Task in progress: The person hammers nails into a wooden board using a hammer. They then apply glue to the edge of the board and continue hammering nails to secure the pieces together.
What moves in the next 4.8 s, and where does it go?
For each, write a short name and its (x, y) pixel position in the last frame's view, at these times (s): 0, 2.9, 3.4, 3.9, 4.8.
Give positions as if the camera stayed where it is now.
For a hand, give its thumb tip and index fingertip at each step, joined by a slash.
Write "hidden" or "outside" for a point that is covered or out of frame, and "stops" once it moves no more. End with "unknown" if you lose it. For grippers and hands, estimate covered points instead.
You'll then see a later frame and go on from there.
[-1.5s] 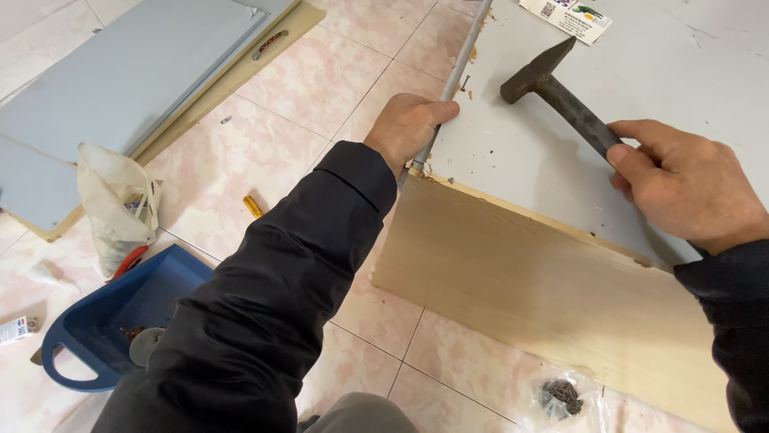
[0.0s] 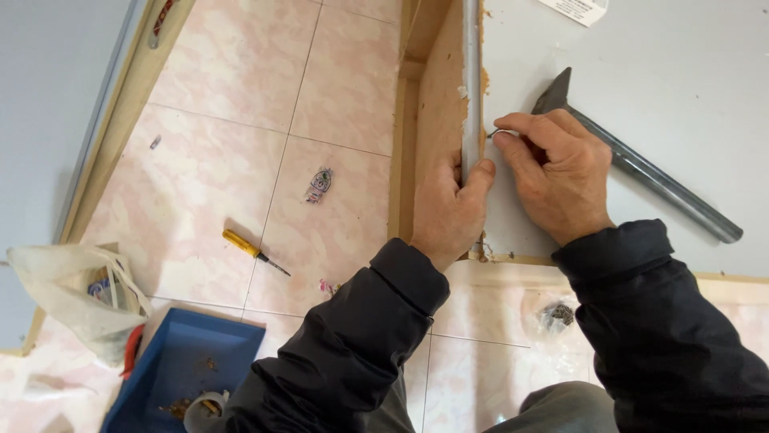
small white glue bottle: hidden (644, 378) (670, 336) (739, 225) (682, 210)
small metal nail: (491, 133) hidden (494, 143) (494, 143) (494, 164)
right hand: (505, 138)/(499, 126) (646, 372)/(643, 381) unknown

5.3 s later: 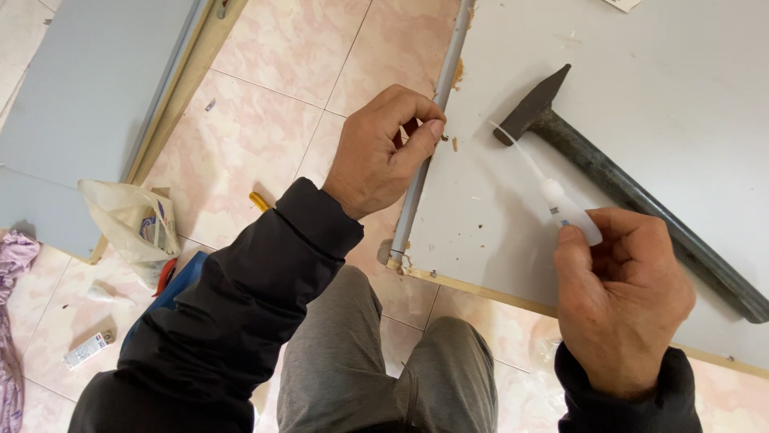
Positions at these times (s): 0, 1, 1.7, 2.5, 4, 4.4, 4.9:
small white glue bottle: (570, 216) (557, 214) (544, 204) (539, 196) (537, 199) (537, 200) (643, 184)
small metal nail: (443, 136) (454, 210) (455, 211) (456, 212) (454, 213) (454, 213) (455, 205)
left hand: (435, 129)/(439, 130) (442, 209)/(442, 199) (435, 214)/(435, 210) (432, 215)/(431, 211) (431, 216)/(429, 215) (431, 216)/(430, 212) (434, 209)/(432, 199)
right hand: (576, 235)/(592, 229) (567, 236)/(580, 225) (555, 223)/(567, 209) (551, 215)/(562, 197) (553, 215)/(563, 201) (551, 217)/(561, 202) (655, 200)/(676, 180)

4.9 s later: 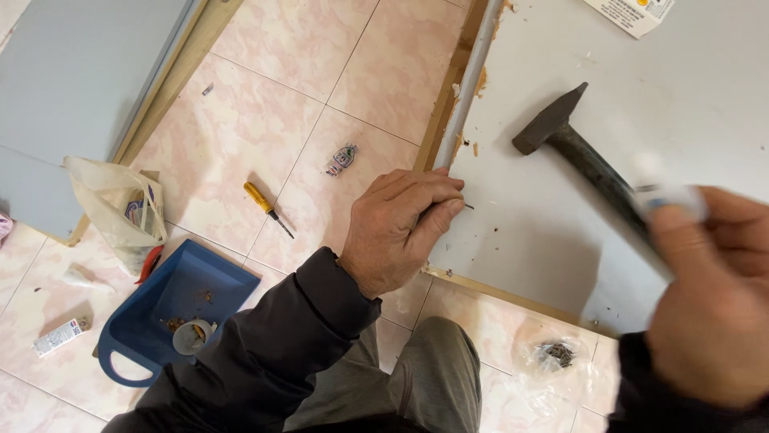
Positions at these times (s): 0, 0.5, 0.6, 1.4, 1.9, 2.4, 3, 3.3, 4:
small white glue bottle: (664, 197) outside (762, 168) (621, 366) outside (540, 353) (503, 322) (506, 318) (522, 318)
small metal nail: (467, 206) (468, 149) (469, 138) (424, 141) (451, 147) (459, 163) (476, 170) (472, 164) (499, 165)
left hand: (457, 207)/(456, 197) (446, 152)/(452, 150) (453, 137)/(457, 135) (414, 145)/(421, 132) (438, 153)/(444, 144) (440, 163)/(448, 155) (460, 178)/(467, 168) (457, 172)/(462, 160) (484, 172)/(489, 160)
right hand: (675, 214)/(699, 196) (761, 183)/(767, 170) (756, 179)/outside unknown

